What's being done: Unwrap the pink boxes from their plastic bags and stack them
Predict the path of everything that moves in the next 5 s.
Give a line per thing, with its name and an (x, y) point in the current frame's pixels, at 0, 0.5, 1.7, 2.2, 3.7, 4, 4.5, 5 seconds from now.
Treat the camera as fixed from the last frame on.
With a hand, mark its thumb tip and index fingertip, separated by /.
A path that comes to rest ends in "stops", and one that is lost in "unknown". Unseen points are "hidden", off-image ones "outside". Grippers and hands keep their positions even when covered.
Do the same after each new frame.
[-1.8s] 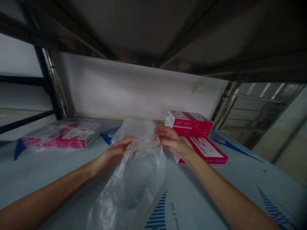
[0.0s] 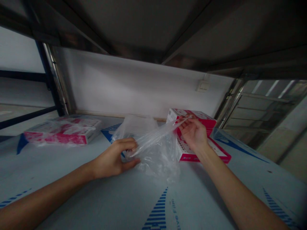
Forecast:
clear plastic bag: (158, 151) (160, 152) (141, 143) (140, 139) (126, 141) (124, 140) (125, 144) (110, 181)
left hand: (139, 160)/(132, 159) (141, 155)/(134, 154) (135, 145)/(137, 132) (134, 143)/(134, 133) (108, 123)/(102, 118) (109, 122)/(105, 115) (111, 123)/(106, 114) (119, 129)/(121, 132)
right hand: (187, 119)/(190, 117) (185, 117)/(186, 117) (149, 149)/(151, 134) (149, 147)/(151, 131) (148, 162)/(143, 151) (147, 163)/(141, 150) (145, 169)/(138, 155) (162, 129)/(161, 125)

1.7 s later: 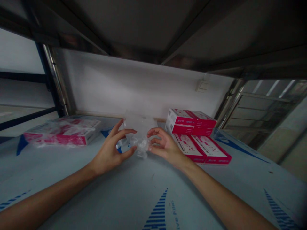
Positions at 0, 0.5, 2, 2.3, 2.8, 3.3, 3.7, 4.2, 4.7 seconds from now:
clear plastic bag: (141, 144) (140, 139) (126, 141) (124, 141) (124, 145) (110, 182) (118, 179) (138, 166) (144, 160)
left hand: (135, 146)/(136, 133) (134, 144)/(134, 134) (108, 124)/(101, 119) (109, 123)/(105, 116) (111, 124)/(106, 115) (119, 130)/(121, 133) (123, 133)/(128, 131) (123, 129)/(125, 130) (120, 129)/(120, 137)
right hand: (149, 150)/(151, 134) (149, 148)/(151, 131) (147, 163)/(143, 152) (146, 164)/(140, 151) (144, 170)/(137, 156) (161, 129)/(160, 126) (149, 144)/(150, 127) (159, 133)/(159, 121) (160, 131)/(162, 123)

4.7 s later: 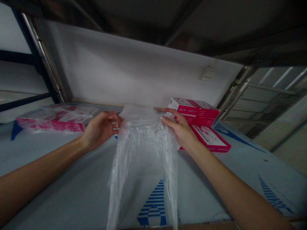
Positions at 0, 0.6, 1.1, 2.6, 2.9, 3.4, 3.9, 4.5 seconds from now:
clear plastic bag: (144, 147) (141, 133) (140, 110) (136, 120) (136, 120) (137, 119) (133, 119) (135, 116)
pink and white box: (74, 119) (74, 119) (74, 119) (74, 119) (74, 119) (74, 119) (74, 119) (51, 118)
clear plastic bag: (75, 117) (75, 117) (75, 117) (75, 117) (75, 117) (75, 117) (75, 117) (62, 114)
left hand: (118, 116)/(118, 124) (123, 116)/(125, 114) (130, 90)/(129, 88) (137, 113)/(134, 107) (137, 114)/(133, 109) (135, 111)/(134, 107) (123, 101)/(126, 105) (73, 113)/(77, 112)
right hand: (161, 118)/(163, 110) (160, 121)/(161, 108) (159, 97)/(158, 95) (137, 113)/(144, 109) (137, 114)/(143, 110) (138, 112)/(143, 109) (136, 106)/(135, 105) (117, 118)/(114, 119)

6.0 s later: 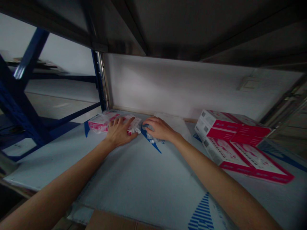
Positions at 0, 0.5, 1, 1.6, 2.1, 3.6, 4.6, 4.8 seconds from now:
pink and white box: (126, 127) (131, 123) (183, 153) (184, 164) stops
clear plastic bag: (131, 125) (135, 123) (180, 158) (182, 168) (181, 167) (177, 166) (187, 173) (186, 175)
left hand: (137, 132)/(134, 117) (135, 129)/(136, 112) (175, 170)/(197, 147) (181, 184)/(191, 159) (180, 171)/(186, 162) (173, 159)/(169, 162) (179, 179)/(186, 164) (181, 182)/(186, 156)
right hand: (146, 128)/(142, 126) (151, 122)/(145, 119) (186, 130)/(181, 126) (194, 155)/(190, 148) (193, 158)/(186, 150) (195, 175)/(184, 158) (212, 180)/(209, 177) (208, 168)/(207, 172)

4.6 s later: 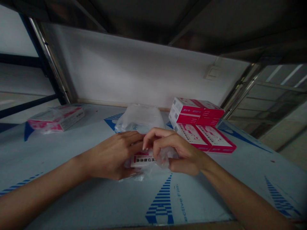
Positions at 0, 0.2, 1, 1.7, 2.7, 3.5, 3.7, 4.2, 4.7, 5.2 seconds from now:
pink and white box: (150, 153) (150, 152) (150, 152) (151, 152) (155, 156) (167, 139) (190, 116) (225, 117) (226, 133) (222, 131)
clear plastic bag: (152, 162) (150, 164) (152, 165) (151, 170) (153, 177) (150, 170) (151, 164) (152, 168) stops
left hand: (140, 171)/(148, 154) (141, 173)/(149, 145) unknown
right hand: (164, 166)/(162, 164) (161, 155)/(162, 159) (160, 158)/(161, 162) (164, 169)/(150, 148) (152, 148)/(149, 130) (181, 137)/(174, 117) (198, 110)/(195, 98) (238, 108)/(236, 100) (218, 139)/(219, 123) (212, 138)/(214, 123)

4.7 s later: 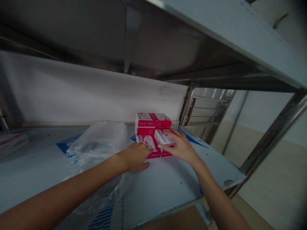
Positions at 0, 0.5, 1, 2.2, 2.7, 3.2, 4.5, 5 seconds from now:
clear plastic bag: (98, 188) (98, 188) (85, 195) (106, 154) (93, 152) (92, 151) (89, 147) (75, 144)
left hand: (149, 163)/(153, 153) (150, 162)/(153, 156) (106, 155)/(107, 159) (83, 153)/(81, 154) (82, 138)/(79, 126) (85, 141)/(83, 122) (75, 141)/(79, 135) (58, 128)/(54, 121)
right hand: (161, 145)/(163, 132) (160, 144)/(161, 132) (122, 174)/(109, 172) (138, 122)/(140, 120) (103, 163)/(100, 141) (103, 153)/(105, 133) (95, 158)/(100, 130) (91, 161)/(100, 128)

